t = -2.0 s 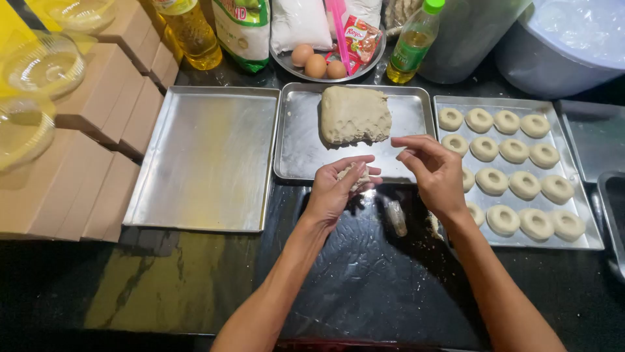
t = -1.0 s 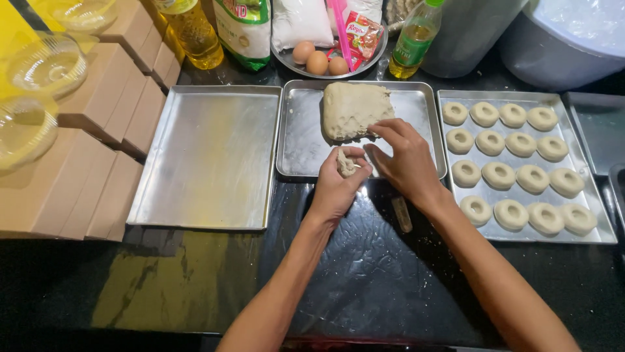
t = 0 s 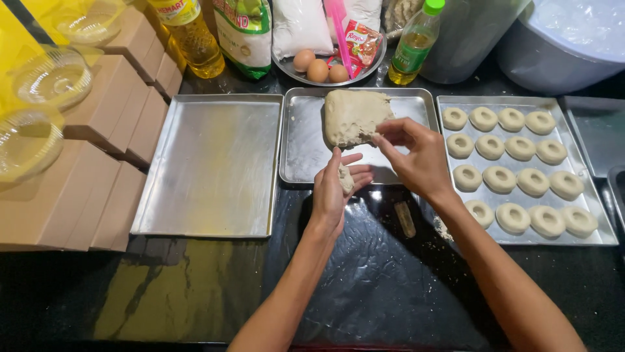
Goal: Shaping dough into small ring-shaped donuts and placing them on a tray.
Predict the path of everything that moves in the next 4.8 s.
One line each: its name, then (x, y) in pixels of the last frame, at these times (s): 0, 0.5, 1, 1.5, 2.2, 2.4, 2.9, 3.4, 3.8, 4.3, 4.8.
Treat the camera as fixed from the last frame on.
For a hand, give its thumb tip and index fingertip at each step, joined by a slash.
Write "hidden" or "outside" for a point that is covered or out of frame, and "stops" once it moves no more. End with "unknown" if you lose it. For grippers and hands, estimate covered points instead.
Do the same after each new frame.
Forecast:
small portion of pale dough: (345, 179) (359, 183) (362, 187) (363, 190) (358, 190) (350, 191) (371, 190) (385, 181) (377, 181) (386, 180) (411, 170)
left hand: (334, 150)/(361, 156) (364, 159)/(383, 163) (362, 154)/(383, 178) (358, 152)/(362, 198) (367, 156)/(372, 173) (345, 151)/(359, 177) (363, 159)/(372, 161) (380, 166)/(395, 193) (382, 169)/(394, 191) (369, 160)/(394, 188) (353, 155)/(380, 191)
right hand: (376, 139)/(379, 130) (385, 173)/(375, 164) (399, 165)/(394, 156) (391, 172)/(387, 166) (407, 162)/(400, 158) (399, 168)/(392, 164) (365, 209)/(364, 167) (384, 194)/(376, 171) (371, 200)/(366, 163) (392, 196)/(379, 156) (389, 172)/(390, 162)

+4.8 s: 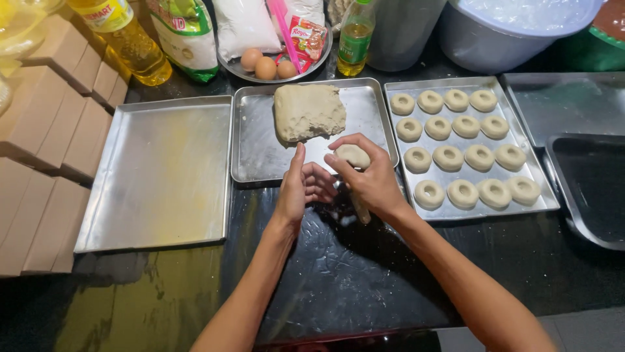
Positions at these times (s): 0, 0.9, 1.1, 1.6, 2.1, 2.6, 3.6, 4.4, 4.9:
small portion of pale dough: (352, 156) (350, 176) (357, 176) (300, 199) (337, 193) (349, 193) (310, 174) (297, 179) (298, 182)
left hand: (295, 148)/(328, 181) (299, 151)/(326, 170) (298, 151)/(325, 166) (272, 149)/(331, 150) (315, 162)/(370, 165) (337, 169)/(364, 166) (317, 153)/(335, 150) (286, 151)/(320, 162) (290, 153)/(321, 164)
right hand: (329, 161)/(331, 151) (340, 158)/(331, 172) (348, 147)/(349, 189) (287, 213)/(281, 169) (334, 163)/(335, 134) (349, 164)/(343, 149) (354, 141)/(354, 130) (316, 132)/(333, 119) (329, 122)/(328, 115)

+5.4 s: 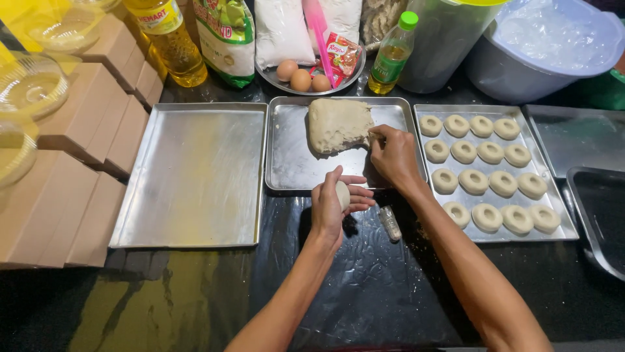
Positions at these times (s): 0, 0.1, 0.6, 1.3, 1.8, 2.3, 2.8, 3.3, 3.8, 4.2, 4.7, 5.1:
small portion of pale dough: (341, 196) (342, 195) (344, 197) (343, 195) (353, 197) (353, 191) (347, 192) (343, 182) (348, 194) (353, 183) (353, 187) (357, 194)
left hand: (336, 167)/(364, 181) (337, 168)/(365, 181) (341, 170)/(367, 183) (343, 166)/(359, 170) (350, 163)/(368, 174) (344, 161)/(368, 170) (336, 159)/(358, 167) (357, 165)/(364, 174) (346, 161)/(344, 202) (369, 174)/(362, 186) (364, 170)/(379, 177) (352, 164)/(372, 176)
right hand: (375, 137)/(372, 128) (367, 144)/(371, 130) (373, 141)/(372, 134) (366, 156)/(368, 147) (360, 184)/(356, 172) (367, 186)/(360, 170) (359, 205)/(351, 168) (390, 186)/(381, 172) (385, 184)/(378, 179) (382, 182)/(380, 166) (372, 195)/(372, 158) (359, 216)/(355, 171)

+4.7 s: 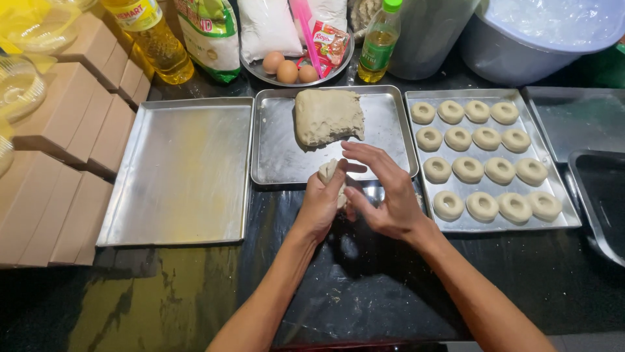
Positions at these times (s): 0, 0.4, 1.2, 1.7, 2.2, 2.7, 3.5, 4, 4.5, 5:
small portion of pale dough: (333, 182) (337, 189) (336, 184) (338, 183) (344, 184) (347, 186) (343, 180) (347, 183) (328, 176) (325, 175)
left hand: (343, 164)/(361, 171) (331, 158)/(353, 170) (333, 157)/(359, 178) (340, 163)/(356, 182) (334, 159)/(358, 165) (338, 160)/(363, 183) (328, 154)/(357, 168) (333, 160)/(356, 182) (336, 160)/(351, 173) (340, 164)/(346, 170)
right hand: (348, 190)/(346, 152) (339, 212)/(332, 165) (344, 188)/(338, 173) (359, 194)/(343, 155) (337, 199)/(335, 159) (342, 195)/(333, 164) (335, 196)/(339, 152) (345, 186)/(336, 162) (350, 174)/(348, 164) (355, 177)/(350, 163)

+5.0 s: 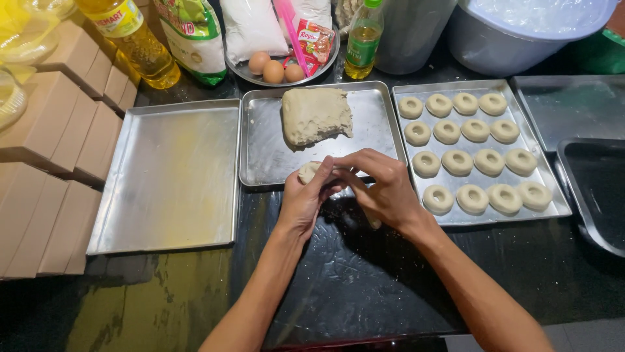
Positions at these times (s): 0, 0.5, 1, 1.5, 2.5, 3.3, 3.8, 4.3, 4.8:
left hand: (327, 161)/(335, 168) (328, 164)/(335, 165) (329, 165)/(333, 169) (328, 162)/(331, 168) (328, 166)/(327, 166) (319, 161)/(324, 158) (323, 167)/(325, 157) (328, 169)/(329, 165) (328, 171)/(336, 168)
right hand: (341, 174)/(335, 160) (346, 162)/(340, 153) (351, 156)/(346, 145) (337, 175)/(338, 155) (357, 152)/(359, 141) (335, 175)/(330, 163) (336, 177)/(331, 163) (341, 174)/(336, 160) (347, 162)/(339, 145)

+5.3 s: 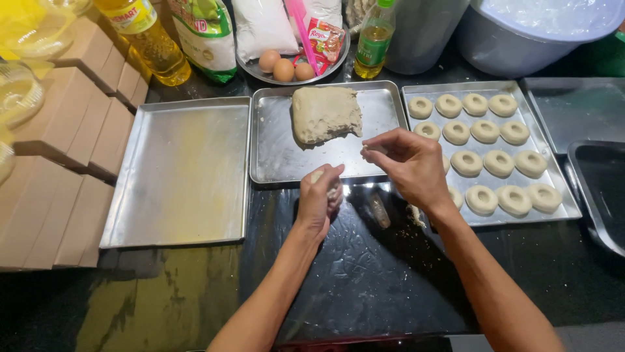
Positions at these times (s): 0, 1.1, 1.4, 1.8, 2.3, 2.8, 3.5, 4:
small portion of pale dough: (323, 184) (316, 185) (309, 184) (331, 183) (349, 184) (370, 169) (371, 170) (375, 181)
left hand: (341, 166)/(332, 183) (314, 157)/(324, 186) (292, 154)/(313, 194) (317, 155)/(334, 194) (332, 158)/(358, 166) (314, 150)/(341, 173) (316, 152)/(341, 171) (320, 153)/(342, 172)
right hand: (368, 153)/(367, 144) (332, 156)/(322, 119) (339, 150)/(329, 122) (365, 154)/(356, 138) (345, 201)/(340, 157) (367, 176)/(359, 158) (354, 177)/(355, 179) (366, 169)/(347, 179)

